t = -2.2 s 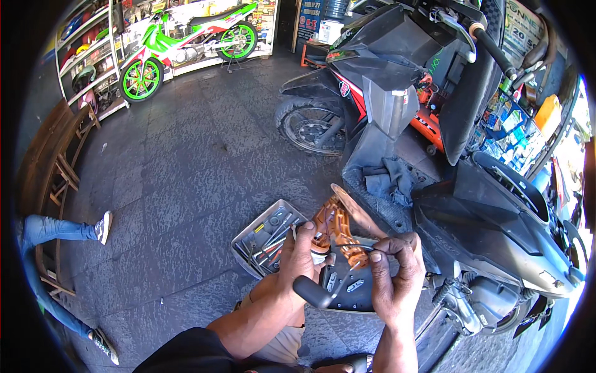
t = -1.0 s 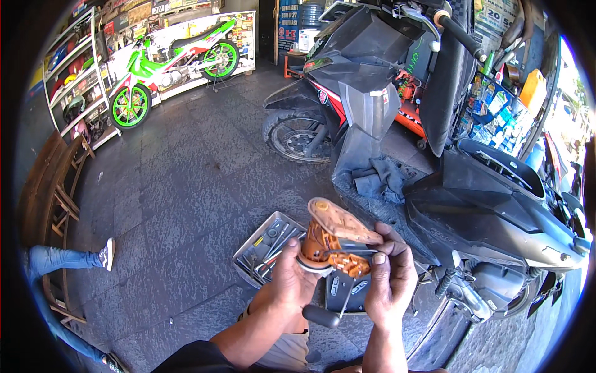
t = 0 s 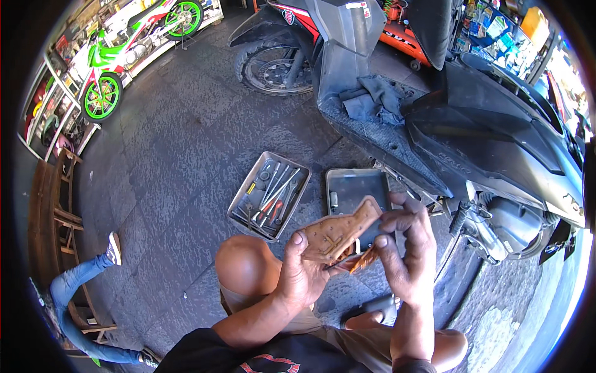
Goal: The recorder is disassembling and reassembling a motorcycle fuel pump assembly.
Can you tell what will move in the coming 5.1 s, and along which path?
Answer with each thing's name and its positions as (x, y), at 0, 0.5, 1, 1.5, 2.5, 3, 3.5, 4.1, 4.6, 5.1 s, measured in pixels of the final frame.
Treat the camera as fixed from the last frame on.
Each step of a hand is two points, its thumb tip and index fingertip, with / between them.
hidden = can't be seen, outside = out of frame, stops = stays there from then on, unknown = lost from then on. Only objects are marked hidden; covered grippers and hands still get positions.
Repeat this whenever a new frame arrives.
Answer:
orange fuel pump assembly: (341, 244) (326, 219) (350, 270) (338, 329) (342, 346) (338, 357) (342, 343) (348, 332) (351, 330) (346, 327)
black rubber O-ring: (349, 258) (336, 242) (351, 295) (345, 342) (358, 337) (350, 340) (345, 326) (351, 321) (349, 318) (347, 314)
left hand: (295, 230)/(339, 220) (280, 229)/(315, 208) (325, 266)/(344, 253) (339, 304)/(339, 291) (339, 335)/(344, 326) (327, 331)/(336, 329) (334, 337)/(329, 329) (333, 316)/(341, 322) (341, 321)/(342, 322) (336, 323)/(339, 320)
right hand: (383, 237)/(390, 228) (352, 252)/(360, 214) (345, 272)/(351, 244) (344, 331)/(335, 320) (343, 339)/(332, 337) (344, 351)/(330, 344) (372, 330)/(335, 327) (360, 336)/(358, 318) (357, 338)/(358, 319) (348, 334)/(354, 319)

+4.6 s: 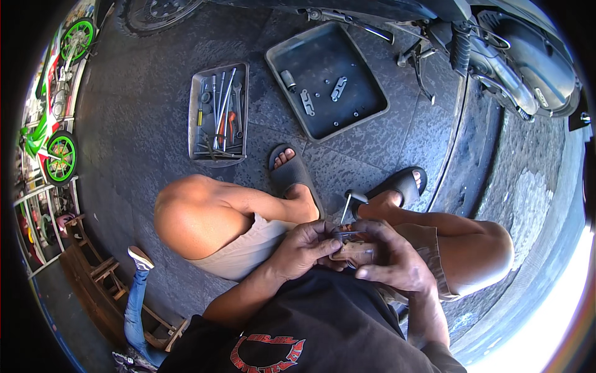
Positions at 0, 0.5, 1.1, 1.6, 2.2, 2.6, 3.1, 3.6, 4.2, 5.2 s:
orange fuel pump assembly: (354, 250) (347, 245) (344, 244) (342, 239) (353, 246) (350, 237) (359, 229) (359, 215) (356, 200) (355, 203)
black rubber O-ring: (346, 233) (343, 227) (343, 234) (335, 240) (345, 231) (350, 221) (365, 212) (362, 206) (354, 210) (356, 217)
left hand: (337, 240)/(340, 239) (333, 242)/(336, 236) (331, 246)/(332, 243) (333, 249)/(328, 246) (336, 240)/(334, 236) (338, 231)/(334, 228) (370, 256)/(362, 218) (368, 244)/(351, 207) (365, 225)/(347, 204) (361, 226)/(345, 200)
right hand: (361, 265)/(358, 231) (351, 257)/(354, 232) (352, 250)/(359, 234) (347, 242)/(358, 232) (366, 235)/(366, 217) (369, 225)/(365, 218) (376, 222)/(370, 215) (376, 221)/(377, 215) (367, 221)/(368, 211) (365, 218)/(360, 211)

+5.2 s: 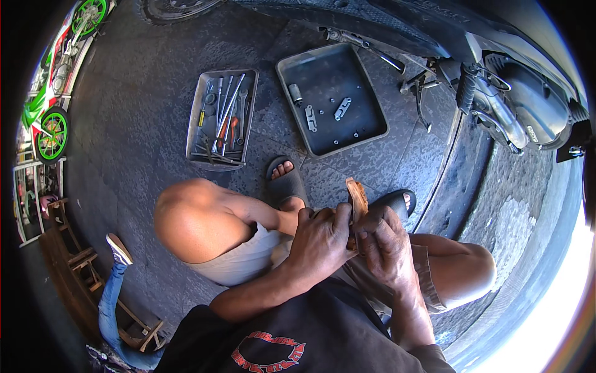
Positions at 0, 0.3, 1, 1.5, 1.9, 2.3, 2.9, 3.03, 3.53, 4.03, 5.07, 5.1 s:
orange fuel pump assembly: (355, 219) (352, 220) (352, 233) (354, 224) (352, 213) (353, 212) (352, 213) (353, 211) (352, 205) (343, 200) (325, 193) (322, 192)
black rubber O-ring: (357, 231) (360, 230) (365, 225) (366, 214) (364, 204) (367, 202) (367, 204) (367, 202) (362, 200) (355, 199) (352, 214) (327, 194)
left hand: (358, 241)/(346, 215) (364, 238)/(343, 211) (362, 246)/(356, 227) (362, 239)/(353, 214) (362, 231)/(347, 199) (362, 229)/(345, 196) (363, 227)/(344, 199) (362, 225)/(343, 197) (363, 224)/(343, 190) (357, 213)/(335, 184) (337, 197)/(319, 165) (324, 194)/(317, 164)
right hand: (365, 233)/(362, 226) (370, 236)/(368, 225) (380, 229)/(380, 219) (386, 227)/(387, 210) (382, 220)/(389, 206) (383, 220)/(391, 214) (377, 222)/(387, 220) (377, 221)/(385, 219) (375, 211)/(385, 195) (365, 208)/(364, 193) (368, 211)/(378, 193) (362, 220)/(368, 191)

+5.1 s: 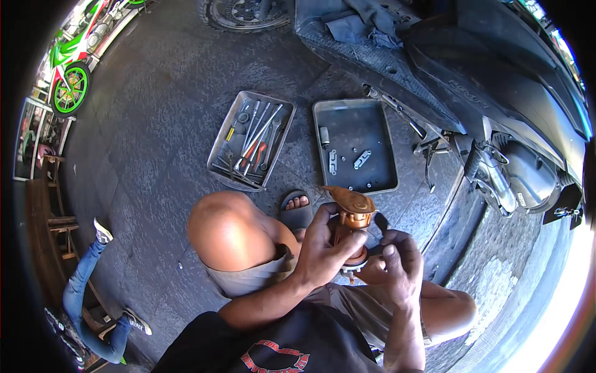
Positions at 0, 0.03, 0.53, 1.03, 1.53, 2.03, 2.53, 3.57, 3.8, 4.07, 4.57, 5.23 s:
orange fuel pump assembly: (353, 228) (351, 228) (325, 206) (289, 166) (318, 164) (317, 169) (306, 178) (292, 168) (291, 178) (294, 185) (291, 180) (367, 168)
black rubber O-ring: (369, 250) (355, 229) (325, 210) (298, 193) (326, 196) (328, 197) (318, 201) hidden hidden hidden hidden (394, 180)
left hand: (364, 233)/(351, 205) (356, 229)/(349, 204) (290, 200)/(313, 174) (263, 190)/(273, 146) (274, 175)/(287, 160) (273, 167)/(289, 163) (279, 200)/(279, 157) (277, 155)/(297, 151) (299, 150)/(320, 145) (327, 144)/(348, 140) (361, 131)/(381, 126) (348, 183)/(359, 158)
right hand: (383, 249)/(392, 235) (379, 254)/(385, 233) (331, 272)/(344, 204) (302, 248)/(330, 153) (313, 234)/(364, 153) (314, 232)/(366, 157) (308, 238)/(362, 163) (312, 239)/(354, 150) (320, 237)/(350, 151) (319, 259)/(344, 159) (321, 251)/(349, 156) (403, 214)/(421, 145)

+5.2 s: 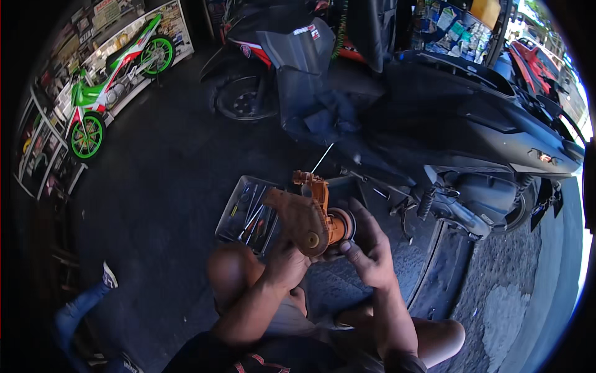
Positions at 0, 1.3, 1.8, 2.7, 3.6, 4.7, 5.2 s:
orange fuel pump assembly: (317, 222) (305, 225) (305, 242) (300, 244) (297, 251) (303, 273) (304, 272)
black rubber O-ring: (335, 227) hidden (320, 226) (316, 229) (315, 232) (315, 249) (315, 249)
left hand: (305, 232)/(315, 218) (319, 243)/(314, 224) (316, 255)/(306, 231) (310, 260)/(299, 235) (311, 260)/(294, 231) (277, 247)/(292, 241) (288, 260)/(288, 232)
right hand: (341, 245)/(351, 201) (322, 242)/(337, 209) (318, 252)/(336, 215) (319, 255)/(341, 212) (331, 248)/(337, 219) (330, 246)/(339, 238) (327, 246)/(335, 240)

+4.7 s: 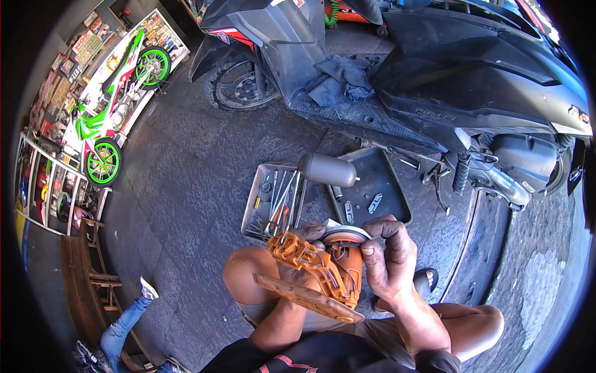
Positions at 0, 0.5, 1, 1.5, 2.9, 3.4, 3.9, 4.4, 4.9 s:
orange fuel pump assembly: (331, 273) (329, 276) (328, 275) (325, 276) (321, 269) (323, 273) (328, 290) (336, 298) (345, 302)
black rubber O-ring: (343, 243) (341, 247) (340, 245) (338, 246) (344, 253) (342, 252) (341, 267) (342, 273) (345, 273)
left hand: (301, 243)/(318, 232) (310, 263)/(310, 227) (321, 244)/(317, 230) (324, 241)/(324, 229) (324, 244)/(326, 234) (326, 243)/(324, 232) (342, 264)/(331, 243) (339, 267)/(331, 248) (331, 261)/(335, 250)
right hand: (358, 243)/(369, 232) (354, 245)/(365, 235) (354, 242)/(362, 239) (347, 248)/(358, 243) (358, 266)/(351, 248) (359, 266)/(355, 247) (356, 279)/(358, 261) (349, 291)/(354, 261) (362, 274)/(354, 258)

